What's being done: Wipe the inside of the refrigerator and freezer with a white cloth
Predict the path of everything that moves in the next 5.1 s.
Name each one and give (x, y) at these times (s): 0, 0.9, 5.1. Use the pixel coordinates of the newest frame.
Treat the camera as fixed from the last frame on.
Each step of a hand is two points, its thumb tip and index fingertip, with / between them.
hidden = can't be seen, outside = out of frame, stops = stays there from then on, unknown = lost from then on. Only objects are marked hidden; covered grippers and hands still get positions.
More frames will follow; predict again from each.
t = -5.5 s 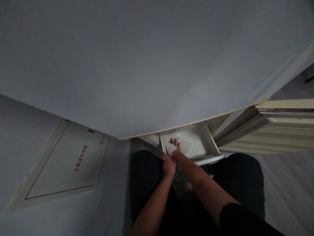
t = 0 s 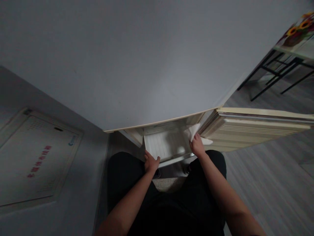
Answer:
white cloth: (194, 133) (184, 132) (157, 156)
right hand: (191, 142)/(189, 136) (187, 135)/(184, 131) (156, 162)/(156, 157)

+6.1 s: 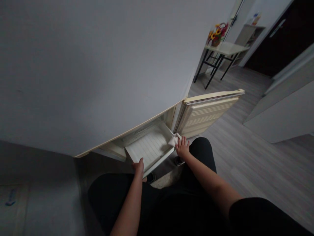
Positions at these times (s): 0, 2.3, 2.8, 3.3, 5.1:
white cloth: (174, 141) (163, 165) (164, 164) (165, 155) hidden
white plastic freezer drawer: (150, 148) (153, 147) (155, 145) (154, 143) (150, 138)
left hand: (141, 156)/(139, 157) (142, 157)/(138, 158) (142, 157)/(138, 158) (151, 163)/(141, 158) unknown
right hand: (176, 144)/(179, 138) (165, 165)/(162, 165) (165, 164)/(163, 165) (166, 159)/(165, 160) unknown

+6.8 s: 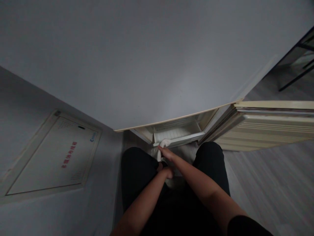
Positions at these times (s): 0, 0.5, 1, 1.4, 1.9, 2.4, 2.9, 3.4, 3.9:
white cloth: (163, 146) (199, 136) (198, 135) (198, 135) (191, 128) (182, 135) (171, 143) (165, 145) (167, 145)
right hand: (158, 146)/(158, 151) (193, 135)/(191, 135) (195, 132)/(194, 133) (197, 133)/(195, 131) (190, 128)/(188, 127) unknown

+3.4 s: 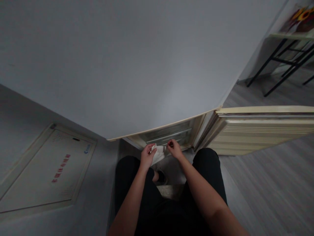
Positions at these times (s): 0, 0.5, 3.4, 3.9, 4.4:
white plastic freezer drawer: (169, 142) (169, 142) (172, 151) (172, 154) (176, 152)
left hand: (157, 149)/(155, 146) (157, 149)/(156, 146) (172, 165)/(172, 165) (174, 176)/(173, 177) (170, 176)/(165, 171)
right hand: (167, 147)/(168, 146) (163, 153)/(164, 153) unknown

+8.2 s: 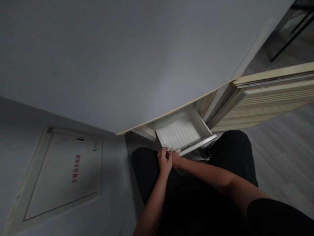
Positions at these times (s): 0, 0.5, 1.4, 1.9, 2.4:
white cloth: (171, 151) (199, 138) (198, 119) (200, 123) (203, 127)
left hand: (168, 152)/(168, 148) (181, 163)/(177, 154) (180, 161)/(176, 153) stops
right hand: (167, 162)/(165, 158) (205, 148)/(200, 144) (198, 125)/(194, 123) unknown

